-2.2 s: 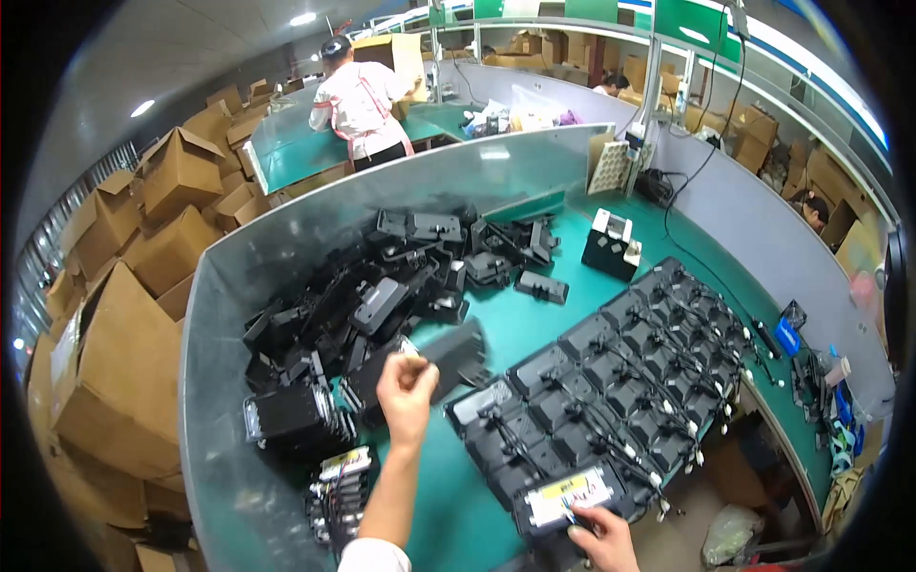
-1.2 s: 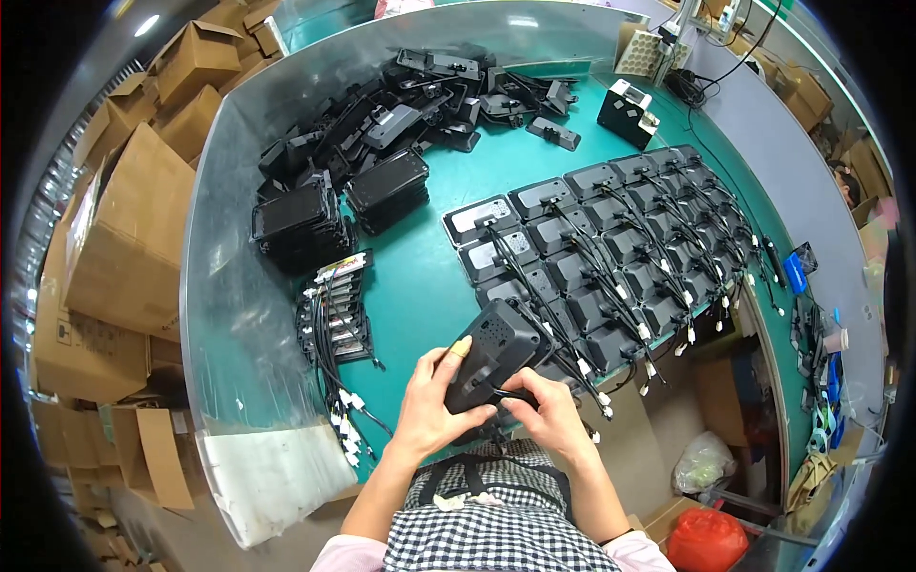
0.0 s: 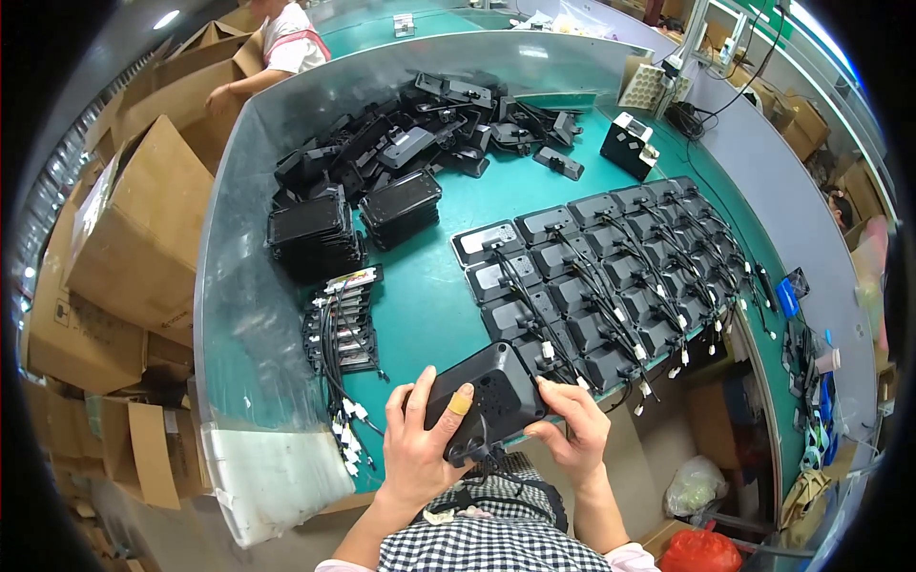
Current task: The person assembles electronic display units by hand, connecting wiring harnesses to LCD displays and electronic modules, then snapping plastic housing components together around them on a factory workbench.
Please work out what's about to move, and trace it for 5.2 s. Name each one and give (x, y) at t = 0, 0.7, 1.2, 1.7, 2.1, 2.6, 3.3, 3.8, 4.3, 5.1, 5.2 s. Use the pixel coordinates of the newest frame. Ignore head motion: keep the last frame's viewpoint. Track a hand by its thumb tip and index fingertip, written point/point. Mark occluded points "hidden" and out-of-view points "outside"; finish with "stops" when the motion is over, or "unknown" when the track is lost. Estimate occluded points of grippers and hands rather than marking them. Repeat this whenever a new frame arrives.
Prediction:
black plastic back housing: (479, 400) (488, 422) (501, 435) (458, 379) (469, 381) (465, 379) (456, 385) stops
display module with wiring harness: (482, 405) (488, 420) (502, 436) (458, 385) (469, 390) hidden hidden hidden hidden hidden hidden
dark glossy front panel: (401, 197) (401, 197) (401, 197) (401, 197) (401, 197) (401, 197) (409, 188) (458, 287) (443, 311) (396, 329) (409, 321)
display module with wiring harness: (351, 280) (351, 280) (351, 280) (351, 280) (351, 280) (351, 280) (353, 293) (354, 328) (433, 334) (400, 343) (412, 336)
left hand: (473, 449)/(474, 391) (458, 447)/(442, 393) (477, 462)/(467, 423) (451, 392)/(450, 351) (462, 394)/(469, 358) (465, 398)/(468, 361) (317, 296)/(317, 298) (312, 295)/(318, 299) (378, 300)/(376, 313) (344, 346)/(335, 321) (346, 336)/(336, 310)
right hand: (522, 429)/(541, 387) (529, 421)/(533, 392) (522, 442)/(528, 400) (526, 440)/(528, 431) (522, 457)/(526, 448) (478, 324)/(481, 309) (461, 181)/(464, 180) (510, 313)/(502, 305) (492, 340)/(481, 318) (463, 347)/(450, 326) (447, 369)/(436, 333)

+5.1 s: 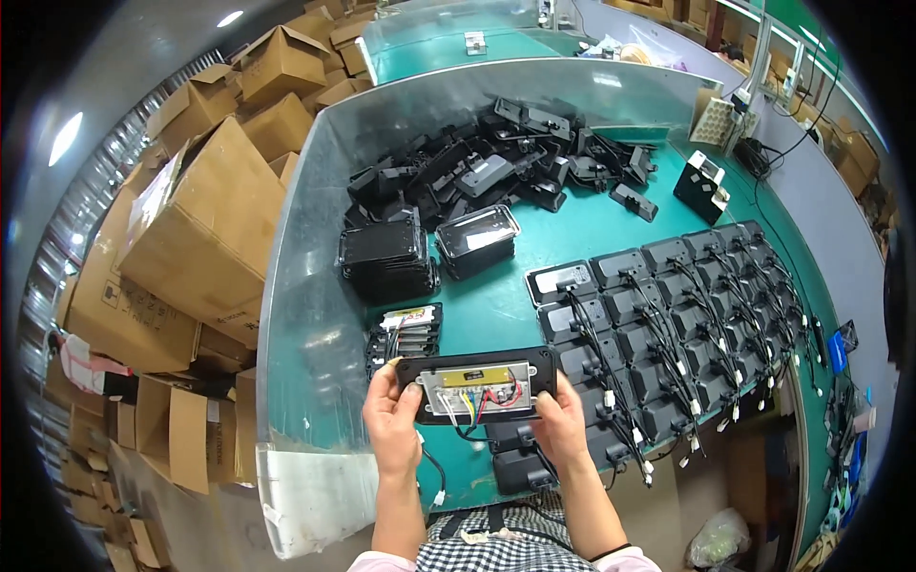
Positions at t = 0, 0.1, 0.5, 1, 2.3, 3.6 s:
dark glossy front panel: (477, 378) (492, 372) (669, 320) (678, 367) hidden hidden
display module with wiring harness: (477, 389) (492, 386) (673, 345) (689, 396) (554, 436) (533, 434)
black plastic back housing: (484, 174) (484, 174) (484, 174) (490, 156) (546, 435) (517, 442)
left hand: (419, 385)/(412, 358) (424, 378)/(416, 351) (488, 214)/(498, 215) (467, 166)/(471, 165) (543, 477)/(540, 421) (505, 496)/(522, 438)
right hand: (538, 398)/(526, 374) (519, 419)/(512, 382) (676, 368)/(662, 357) (689, 403)/(685, 408) (546, 474)/(551, 447) (538, 474)/(544, 465)

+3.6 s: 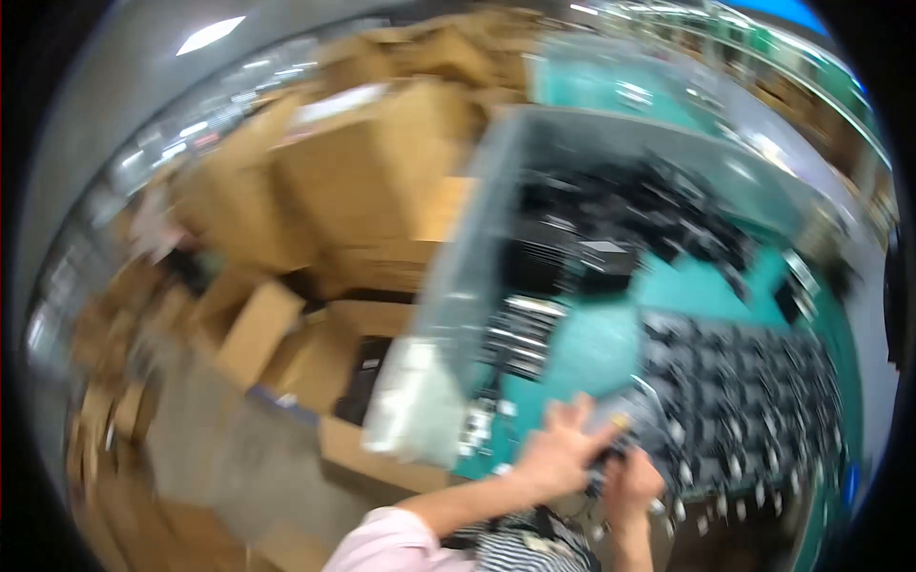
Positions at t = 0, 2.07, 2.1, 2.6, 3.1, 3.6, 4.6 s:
display module with wiring harness: (630, 419) (610, 452) (610, 452) (617, 452) (648, 460) (642, 453) (630, 470)
black plastic back housing: (623, 416) (622, 453) (623, 453) (629, 453) (655, 463) (648, 455) (638, 467)
left hand: (585, 468)/(625, 416) (608, 498)/(621, 450) (608, 497)/(623, 451) (613, 489)/(637, 453) (602, 447)/(610, 425) (596, 441)/(602, 425) (599, 484)/(601, 457)
right hand: (618, 458)/(626, 450) (669, 476)/(647, 445) (670, 476)/(648, 445) (666, 476)/(655, 447) (687, 474)/(692, 444) (686, 466)/(688, 438) (661, 487)/(674, 456)

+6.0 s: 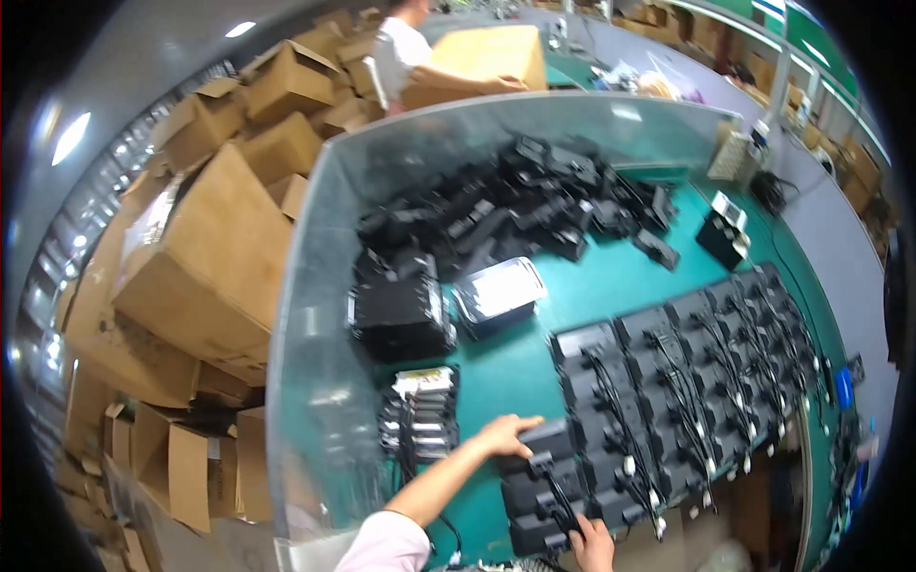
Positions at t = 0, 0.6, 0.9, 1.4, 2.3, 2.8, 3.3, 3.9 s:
dark glossy front panel: (499, 290) (499, 290) (504, 288) (541, 308) (530, 465) (532, 474) (548, 516) (503, 467)
display module with wiring harness: (424, 380) (424, 380) (424, 380) (430, 382) (412, 508) (455, 498) (533, 530) (501, 475)
left hand: (525, 455)/(540, 419) (528, 454)/(532, 420) (458, 401)/(455, 390) (399, 372)/(399, 374) (371, 454)/(381, 459) (403, 453)/(417, 459) (503, 471)/(500, 471) (426, 453)/(411, 432)
right hand: (570, 534)/(579, 511) (545, 340)/(545, 320) (544, 278)/(550, 272) (596, 309)/(587, 298) (586, 480)/(581, 439) (588, 483)/(577, 447) (579, 444)/(556, 443) (555, 466)/(553, 450)

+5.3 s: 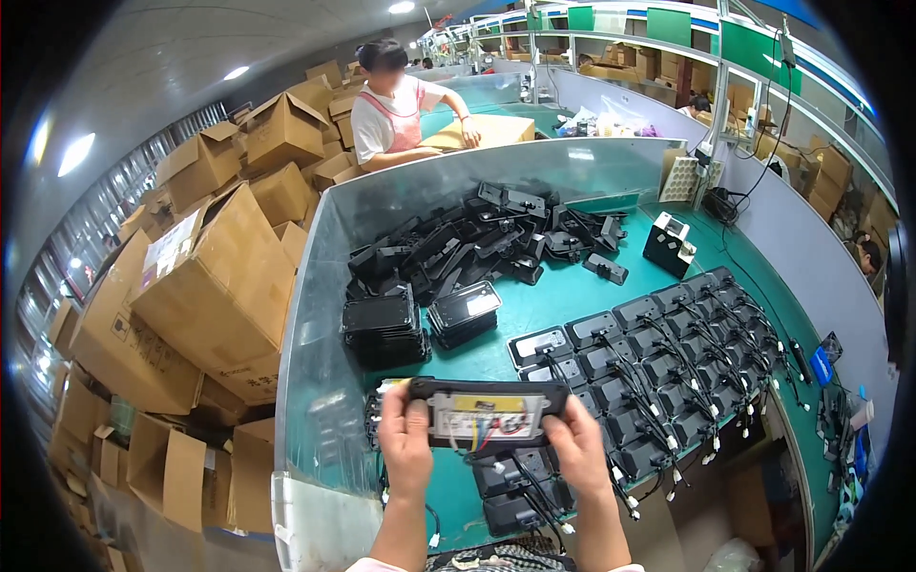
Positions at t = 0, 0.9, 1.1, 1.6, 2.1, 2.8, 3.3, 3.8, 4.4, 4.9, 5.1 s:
dark glossy front panel: (487, 408) (647, 384) (638, 387) hidden hidden hidden hidden hidden hidden hidden hidden
display module with wiring harness: (487, 418) (645, 390) (637, 393) (574, 408) (545, 430) (533, 434) (522, 455) (501, 477) (506, 493) (536, 488) (542, 500)
black plastic back housing: hidden (460, 246) (453, 251) (556, 409) (530, 432) (536, 441) (522, 457) (502, 475) (506, 490) (536, 487) (542, 500)
left hand: (423, 401)/(419, 381) (462, 237)/(443, 223) (448, 237)/(447, 243) (513, 413)/(517, 404) (536, 491)/(514, 426) (538, 485)/(518, 428) (496, 495)/(516, 446) (487, 507)/(495, 465) (495, 512)/(515, 480) (505, 529)/(497, 467) (493, 512)/(484, 462)
right hand: (548, 420)/(543, 404) (653, 401)/(644, 408) (646, 401)/(639, 408) (586, 422)/(576, 418) (552, 460)/(539, 438) (537, 485)/(540, 453) (521, 518)/(529, 508) (531, 513)/(561, 468) (544, 508)/(555, 459) (575, 493)/(576, 461) (595, 491)/(591, 456)

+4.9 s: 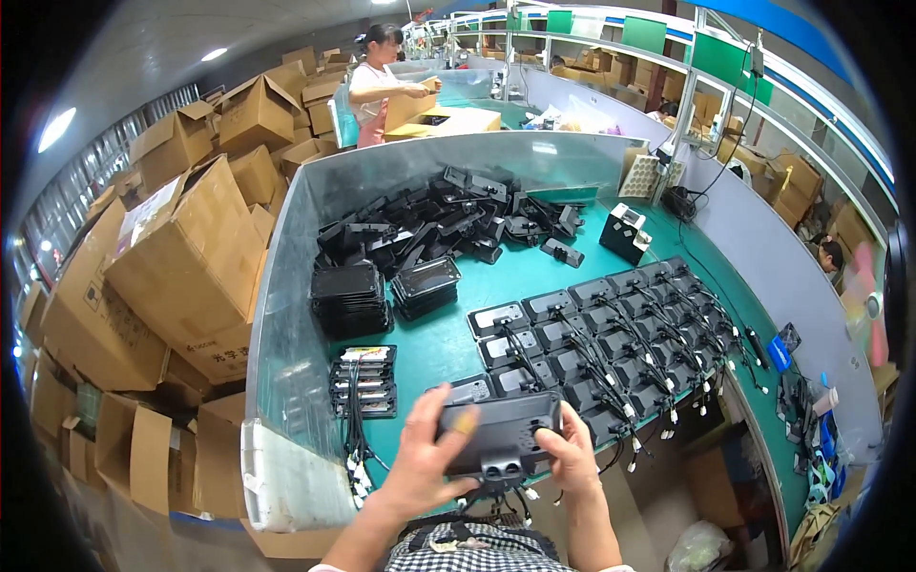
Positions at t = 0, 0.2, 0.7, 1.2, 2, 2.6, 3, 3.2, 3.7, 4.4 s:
display module with wiring harness: (499, 433) (506, 443) (521, 454) (438, 365) hidden hidden hidden hidden hidden hidden
black plastic back housing: (499, 433) (506, 444) (521, 450) (437, 362) (454, 371) (446, 361) stops
dark glossy front panel: (425, 279) (425, 279) (425, 279) (425, 279) (425, 279) (432, 274) (471, 347) (456, 360) (420, 377) (415, 391)
display module with wiring harness: (366, 355) (366, 355) (366, 355) (366, 355) (366, 355) (369, 365) (359, 358) (372, 374) (412, 391) (414, 398)
left hand: (472, 475)/(462, 406) (460, 452)/(449, 407) (498, 482)/(495, 441) (439, 370)/(434, 340) (450, 379)/(457, 353) (336, 359)/(335, 356) (327, 350)/(323, 342) (335, 348)/(336, 352) (363, 359)/(361, 371) (357, 383)/(362, 367)
right hand: (538, 436)/(536, 407) (557, 434)/(551, 403) (540, 465)/(537, 419) (495, 445)/(495, 419) (484, 402)/(494, 383) (468, 262)/(470, 260) (510, 365)/(511, 359) (490, 378)/(490, 370) (467, 393)/(458, 377) (449, 431)/(438, 403)

